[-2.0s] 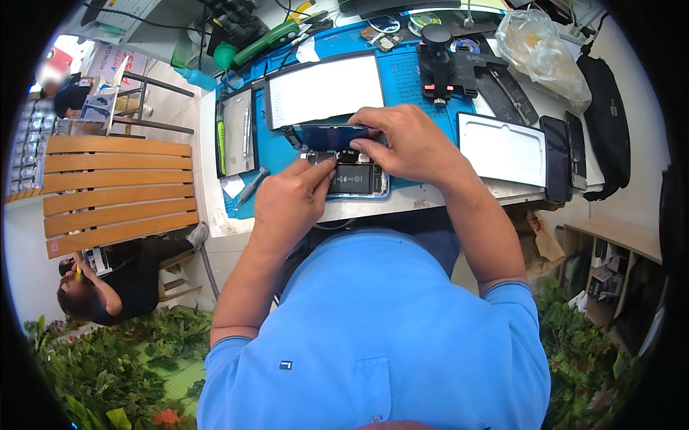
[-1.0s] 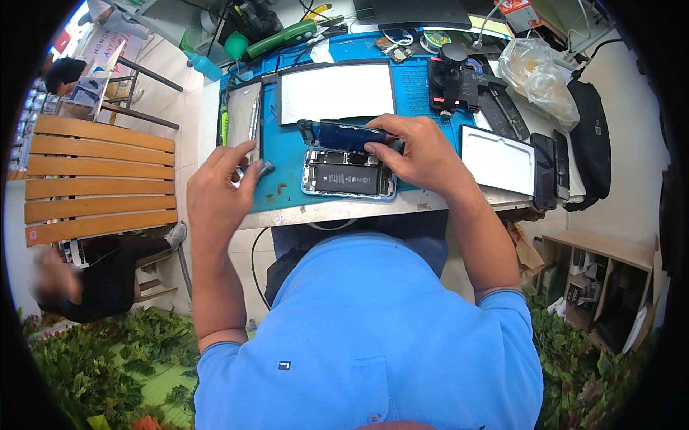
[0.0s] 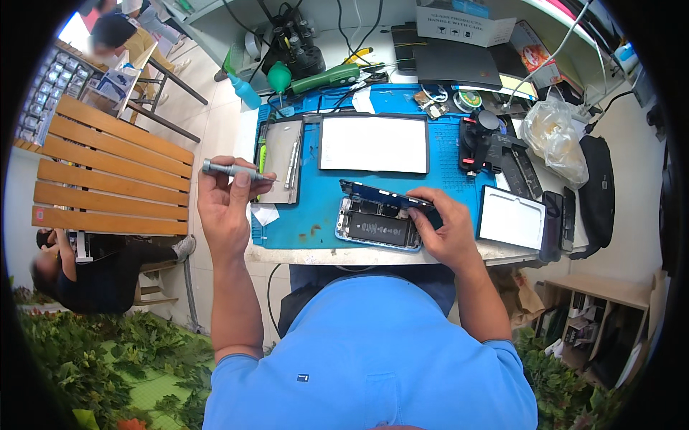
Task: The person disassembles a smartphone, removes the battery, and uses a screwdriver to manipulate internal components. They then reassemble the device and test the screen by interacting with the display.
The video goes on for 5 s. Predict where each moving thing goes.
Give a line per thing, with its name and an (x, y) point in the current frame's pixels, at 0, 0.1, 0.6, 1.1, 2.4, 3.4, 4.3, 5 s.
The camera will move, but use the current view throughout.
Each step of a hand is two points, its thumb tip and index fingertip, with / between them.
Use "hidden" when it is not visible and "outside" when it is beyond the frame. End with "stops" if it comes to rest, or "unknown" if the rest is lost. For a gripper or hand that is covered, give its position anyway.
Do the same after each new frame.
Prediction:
gray precision screwdriver: (235, 171) (246, 154) (331, 125) (348, 139) (275, 183) (271, 204) (276, 216) (257, 212)
opened smartphone with display panel: (383, 213) (381, 215) (380, 223) (377, 229) (385, 216) (388, 210) stops
left hand: (244, 173)/(234, 159) (256, 155)/(243, 141) (341, 140)/(327, 106) (355, 157)/(342, 112) (292, 185)/(256, 151) (285, 200)/(257, 178) (289, 222)/(259, 192) (268, 209)/(241, 187)
right hand: (413, 212)/(411, 195) (414, 214)/(411, 198) (421, 237)/(410, 210) (424, 248)/(410, 217) (419, 214)/(418, 196) stops

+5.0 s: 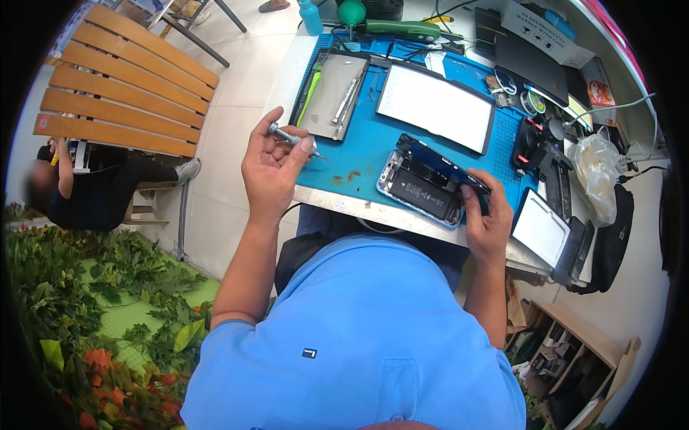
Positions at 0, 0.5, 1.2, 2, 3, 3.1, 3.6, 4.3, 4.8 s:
left hand: (307, 140)/(280, 110) (314, 132)/(291, 116) (314, 132)/(289, 117) (318, 132)/(295, 118) (318, 130)/(294, 120) (317, 131)/(294, 121) (316, 130)/(293, 118) (306, 130)/(282, 113) (305, 141)/(273, 113)

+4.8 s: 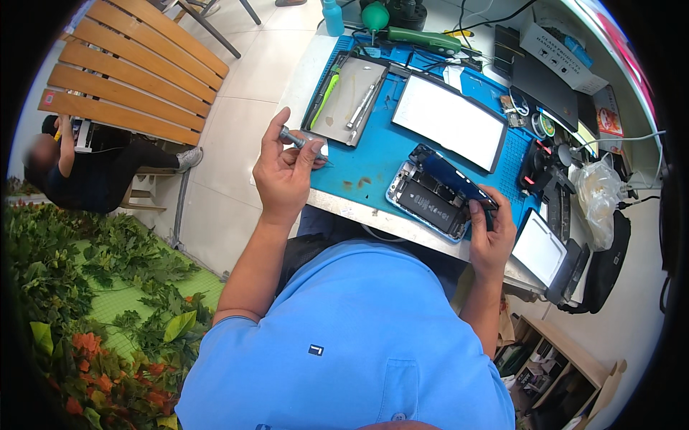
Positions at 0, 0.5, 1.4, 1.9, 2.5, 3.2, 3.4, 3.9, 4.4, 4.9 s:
gray precision screwdriver: (303, 145) (304, 147) (304, 146) (307, 146) (303, 143) (299, 140) (304, 148) (437, 169) stops

